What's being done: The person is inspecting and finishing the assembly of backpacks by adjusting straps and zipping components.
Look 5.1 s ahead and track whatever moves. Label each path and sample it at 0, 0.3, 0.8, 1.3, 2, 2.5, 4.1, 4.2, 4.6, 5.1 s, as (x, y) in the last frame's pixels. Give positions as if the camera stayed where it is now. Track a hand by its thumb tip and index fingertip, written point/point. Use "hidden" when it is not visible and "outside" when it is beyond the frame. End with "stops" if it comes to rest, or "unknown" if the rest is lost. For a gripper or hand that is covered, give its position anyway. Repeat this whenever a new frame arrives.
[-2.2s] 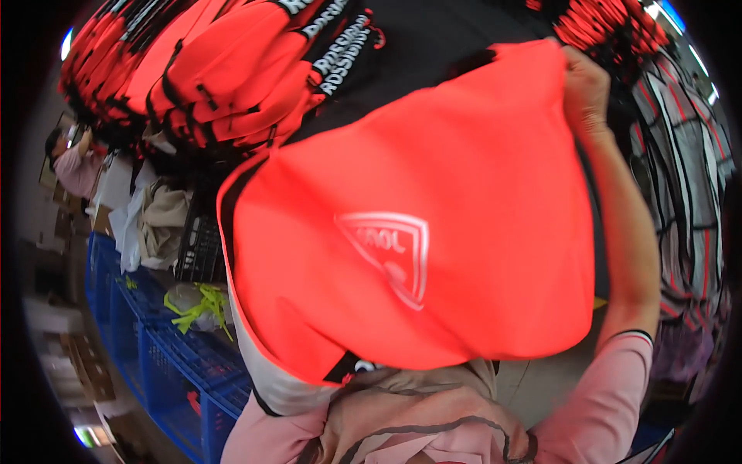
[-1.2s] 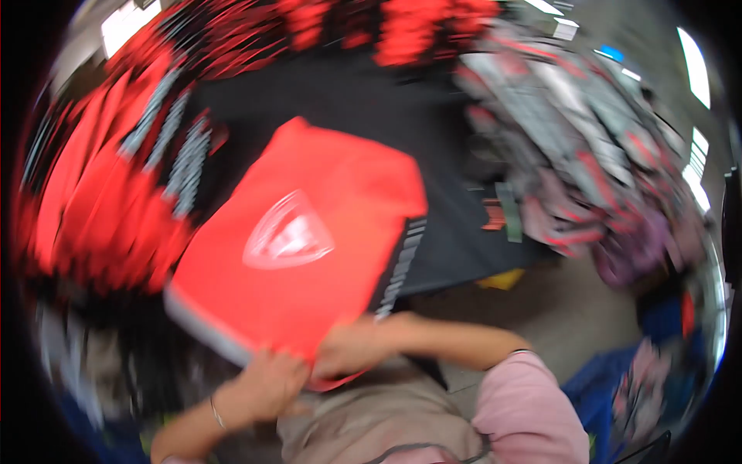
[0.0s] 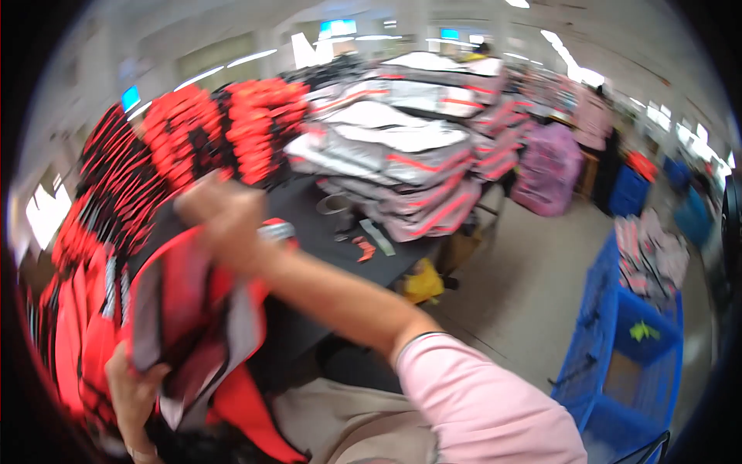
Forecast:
neon red and black Rossignol backpack: (203, 319) (230, 314) (229, 304) (260, 355) (209, 371) (208, 354) (225, 330) (221, 329) (257, 319) (279, 364)
left hand: (166, 372)/(139, 339) (150, 351)/(141, 341) (145, 328)/(130, 318) (183, 322)/(165, 315) (131, 333)/(130, 345) (83, 268)/(67, 202) (113, 313)/(105, 297) (111, 322)/(113, 310) (201, 363)/(201, 358) (230, 404)/(209, 389)
right hand: (197, 216)/(190, 206) (282, 194)/(288, 164) (309, 184)/(305, 169) (209, 304)/(193, 291) (209, 275)/(216, 283) (168, 194)/(171, 191) (279, 242)/(271, 222) (263, 231)/(270, 212) (277, 197)/(286, 204) (308, 312)/(305, 282)

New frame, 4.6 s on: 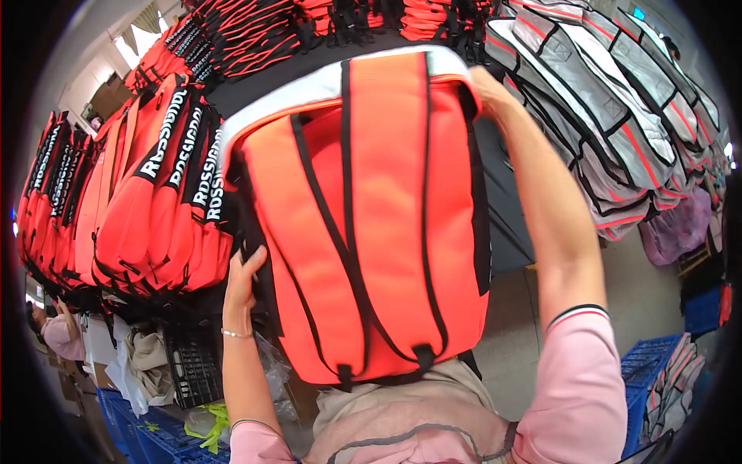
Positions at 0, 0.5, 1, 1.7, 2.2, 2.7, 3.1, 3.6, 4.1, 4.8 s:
neon red and black Rossignol backpack: (359, 220) (363, 290) (360, 298) (355, 287) (357, 289) (349, 315) (358, 322) (372, 315) (369, 308) (371, 307)
left hand: (260, 250)/(263, 239) (279, 315)/(259, 280) (375, 259)/(363, 217) (367, 192)/(358, 165) (365, 207)/(385, 176) (364, 403)/(350, 386) (360, 303)/(349, 314) (385, 314)/(396, 282) (385, 291)/(391, 284) (396, 291)/(398, 295)
right hand: (449, 73)/(454, 87) (430, 241)/(443, 199) (396, 287)/(392, 254) (412, 163)/(407, 149) (435, 206)/(431, 182) (408, 390)/(393, 383) (366, 276)/(396, 296) (373, 223)/(387, 223) (360, 215)/(364, 203) (359, 213)/(359, 206)

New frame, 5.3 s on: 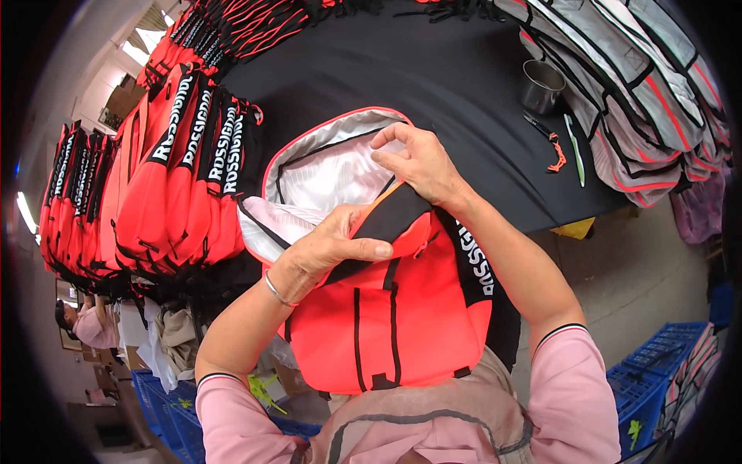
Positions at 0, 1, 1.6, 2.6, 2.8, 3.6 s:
neon red and black Rossignol backpack: (377, 267) (335, 264) (281, 329) (317, 301) (327, 313) (362, 257)
left hand: (394, 250)/(405, 227) (261, 154)/(252, 146) (267, 302)/(263, 294) (292, 287)/(319, 206) (308, 300)/(324, 243) (248, 179)/(252, 183)
right hand: (377, 154)/(377, 150) (267, 155)/(255, 133) (298, 274)/(284, 251) (281, 176)/(302, 184) (281, 171)/(299, 160) (461, 140)/(474, 119)

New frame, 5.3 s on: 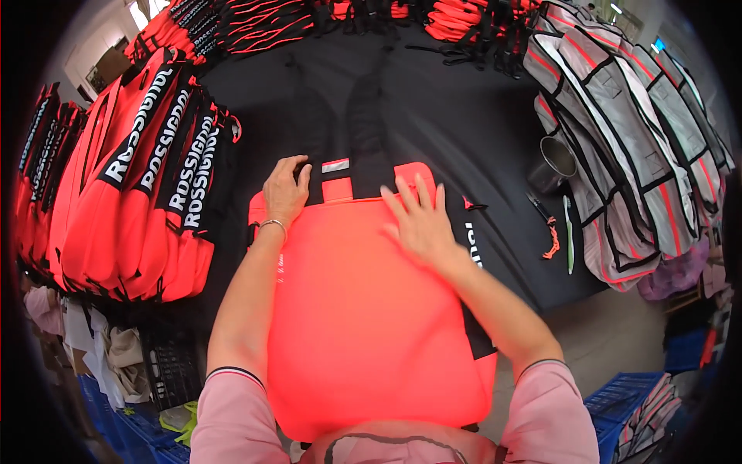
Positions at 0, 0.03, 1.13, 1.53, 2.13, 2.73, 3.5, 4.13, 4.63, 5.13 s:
neon red and black Rossignol backpack: (371, 296) (373, 298) (369, 324) (373, 327) (369, 328) (366, 328) (371, 332) (368, 328) stops
black thread snips with orange cord: (539, 208) (539, 208) (539, 208) (531, 199) (509, 183) (442, 197) (444, 199) (412, 186) (378, 232) (397, 231)
left hand: (308, 166)/(305, 159) (305, 167)/(302, 161) (390, 250)/(398, 231) (382, 259)/(386, 250) (401, 272)/(400, 251) (377, 238)/(370, 226) (348, 232)/(342, 232) (361, 231)/(356, 234) (363, 231)/(356, 235) (362, 303)/(357, 305)
right hand: (382, 214)/(388, 182) (384, 235)/(390, 199) (445, 218)/(444, 210) (520, 209)/(523, 205) (513, 199)/(512, 179) (424, 214)/(440, 190) (424, 213)/(441, 190) (419, 202)/(427, 174) (386, 229)/(393, 221) (403, 236)/(405, 216)

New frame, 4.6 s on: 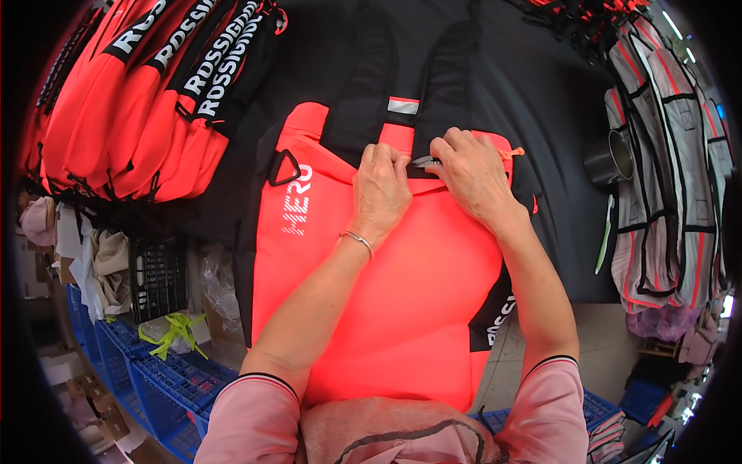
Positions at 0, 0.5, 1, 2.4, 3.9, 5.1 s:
black thread snips with orange cord: (427, 162) (448, 168) (443, 180) (351, 138) (415, 188) (377, 154)
left hand: (403, 158)/(395, 160) (390, 239)/(383, 239) (332, 146)/(321, 143) (308, 152)/(308, 146) (352, 156)/(354, 153) (346, 154)/(345, 154)
right hand: (431, 162)/(442, 156) (446, 174)/(456, 154) (452, 179)/(453, 171) (358, 143)/(371, 133) (400, 212)/(421, 181) (377, 164)/(392, 152)

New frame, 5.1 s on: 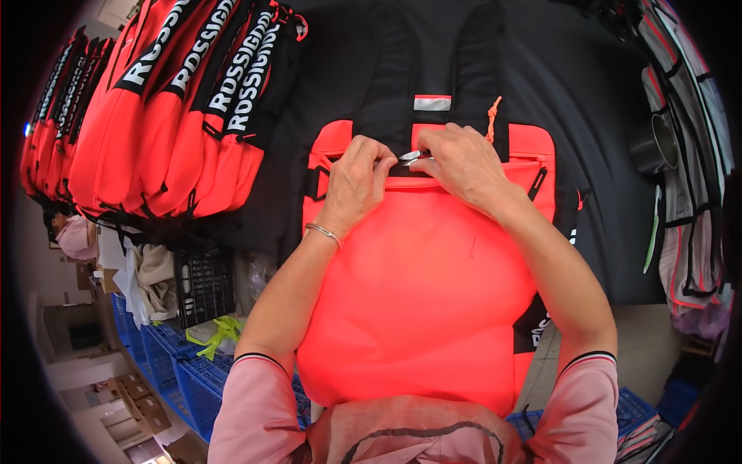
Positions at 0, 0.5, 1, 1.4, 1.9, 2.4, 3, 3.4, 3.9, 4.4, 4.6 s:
neon red and black Rossignol backpack: (427, 267) (419, 266) (421, 267) (415, 269) (402, 270) (383, 303) (387, 315) (390, 310) (392, 315) (374, 322) (365, 322)
black thread snips with orange cord: (415, 157) (471, 95) (464, 127) (476, 124) (484, 134) (350, 192) (398, 195) (402, 159) (399, 155) (341, 281) (322, 325)
left hand: (384, 157)/(383, 157) (465, 338)/(486, 307) (378, 174)/(371, 169) (464, 267)/(478, 242) (323, 201)/(304, 172) (320, 277)/(305, 257) (329, 355)/(327, 292) (350, 349)/(336, 311) (350, 343)/(330, 315) (350, 343)/(337, 325) (345, 342)/(333, 326)
right hand: (417, 164)/(431, 151) (445, 112)/(460, 106) (443, 126)/(453, 128) (454, 120)/(463, 125) (461, 132)/(468, 133) (325, 203)/(361, 211) (369, 202)/(393, 216) (376, 161)/(398, 172) (373, 153)/(397, 168) (320, 274)/(333, 254) (329, 331)/(317, 314)

